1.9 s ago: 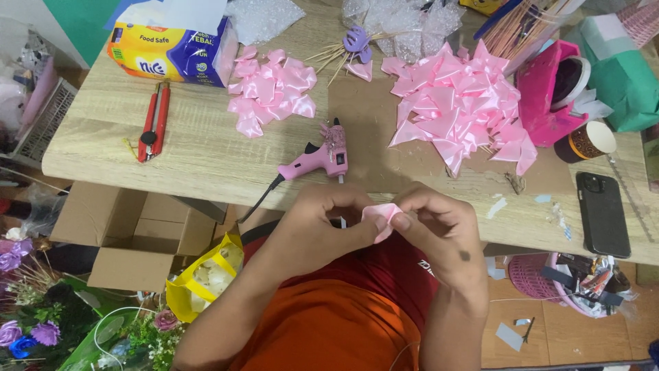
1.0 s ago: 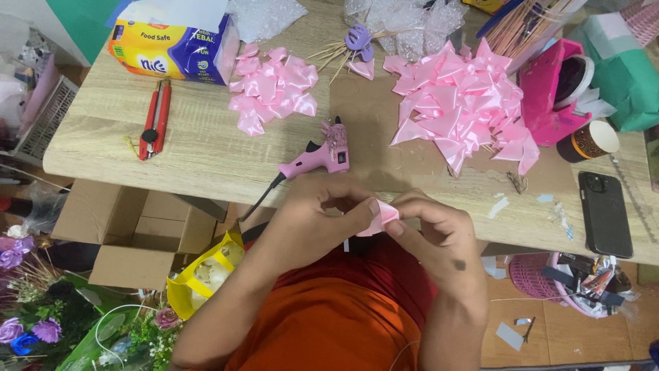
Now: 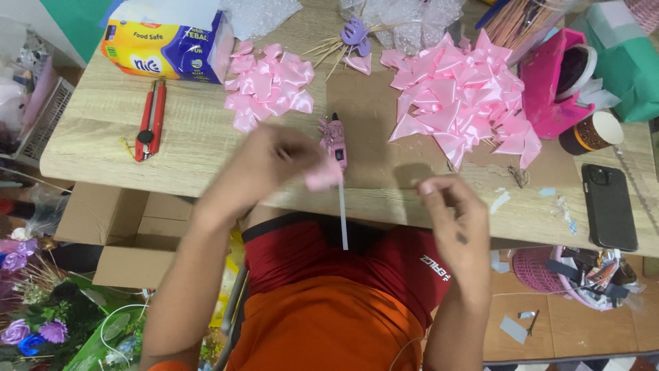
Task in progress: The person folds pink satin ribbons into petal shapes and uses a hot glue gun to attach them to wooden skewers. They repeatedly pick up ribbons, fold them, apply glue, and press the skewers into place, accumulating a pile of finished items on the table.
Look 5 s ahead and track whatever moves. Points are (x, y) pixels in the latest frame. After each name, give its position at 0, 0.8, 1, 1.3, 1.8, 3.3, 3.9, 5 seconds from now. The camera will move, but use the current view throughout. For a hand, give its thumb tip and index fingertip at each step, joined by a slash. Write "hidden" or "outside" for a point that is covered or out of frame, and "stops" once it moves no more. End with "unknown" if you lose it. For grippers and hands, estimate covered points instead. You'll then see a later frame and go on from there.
pink hot glue gun: (334, 144) (355, 146) (347, 148) (347, 142) (359, 156) (350, 152) (359, 158) (319, 150)
pink satin ribbon petal: (323, 174) (323, 132) stops
pink satin ribbon petal: (452, 148) (474, 160) (409, 180) (381, 174) (387, 159) (376, 160) (385, 161) (377, 161)
left hand: (322, 156)/(333, 157) (323, 177)/(346, 144) (311, 179)/(329, 141) (345, 158)/(333, 159) (370, 164)/(342, 165) (355, 164)/(314, 181) (365, 173)/(321, 186) (313, 167)/(309, 148)
right hand: (426, 184)/(414, 186) (460, 171)/(467, 159) (412, 189)/(441, 153) (383, 189)/(384, 181) (386, 167)/(382, 159) (375, 168)/(363, 156) (380, 170)/(378, 157) (377, 152)/(373, 146)

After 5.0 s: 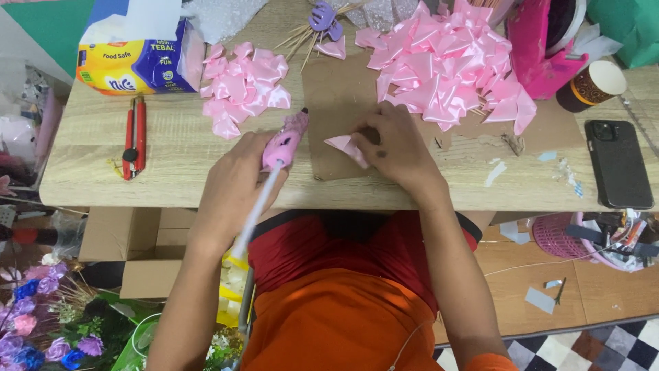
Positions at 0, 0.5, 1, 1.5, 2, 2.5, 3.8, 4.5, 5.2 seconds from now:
pink hot glue gun: (283, 144) (261, 117) (322, 134) (313, 135) stops
pink satin ribbon petal: (348, 147) (346, 147) (426, 139) (364, 178) (363, 177) (356, 176) (350, 181) (372, 182) (370, 181)
left hand: (285, 162)/(281, 143) (265, 140)/(260, 109) (309, 152)/(310, 113) (361, 223)/(349, 220) (350, 214)/(354, 216) (340, 205)/(344, 204) (340, 210)/(313, 197) (290, 209)/(279, 172) (342, 208)/(342, 200)
right hand: (355, 137)/(351, 131) (350, 139)/(356, 136) (438, 136)/(442, 127) (379, 174)/(386, 173) (382, 178)/(385, 177) (357, 200)/(369, 164) (350, 211)/(387, 156) (363, 202)/(396, 147) (362, 203)/(394, 154)

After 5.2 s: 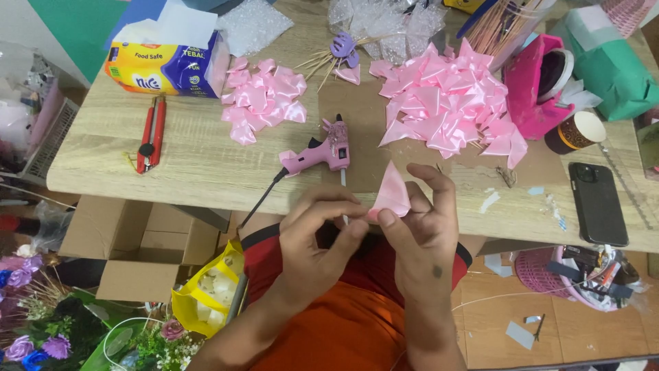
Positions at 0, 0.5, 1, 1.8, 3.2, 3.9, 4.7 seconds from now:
pink satin ribbon petal: (390, 194) (388, 198) (401, 186) (367, 202) (376, 209) (369, 208) (362, 204)
left hand: (365, 216)/(365, 208) (368, 216)/(370, 209) (355, 203)/(362, 185) (350, 213)/(356, 220) (380, 220)/(381, 209) (368, 212)/(369, 203) (365, 213)/(357, 217)
right hand: (380, 214)/(412, 172) (377, 217)/(412, 167) (392, 203)/(415, 162) (387, 206)/(398, 189) (394, 212)/(402, 204) (406, 221)/(385, 206) (371, 223)/(369, 208)

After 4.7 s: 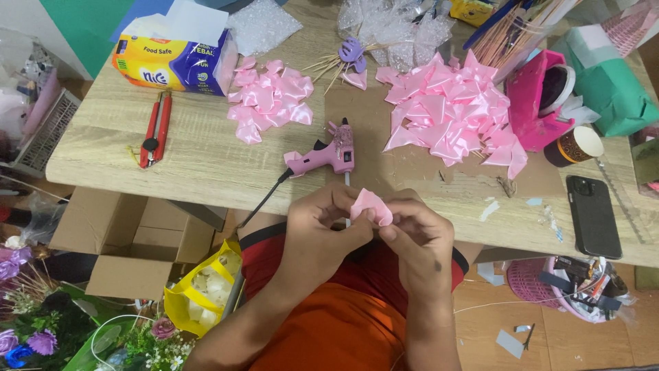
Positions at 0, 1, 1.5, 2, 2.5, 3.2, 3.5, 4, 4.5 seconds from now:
pink satin ribbon petal: (371, 207) (373, 206) (368, 207) (370, 205) (410, 183) (325, 164) (351, 103) (376, 161) (330, 164)
left hand: (374, 216)/(365, 220) (377, 219)/(372, 220) (374, 219)/(370, 219) (375, 222)/(374, 217) (292, 174)/(298, 176) (58, 204)/(101, 206) (116, 184)/(113, 169) (374, 182)/(370, 169) (319, 175)/(323, 184)
right hand: (379, 227)/(377, 212) (384, 210)/(377, 214) (383, 212)/(374, 214) (388, 207)/(380, 208) (431, 190)/(410, 199) (339, 155)/(338, 150) (366, 121)/(355, 88) (401, 161)/(401, 144) (460, 169)/(434, 175)

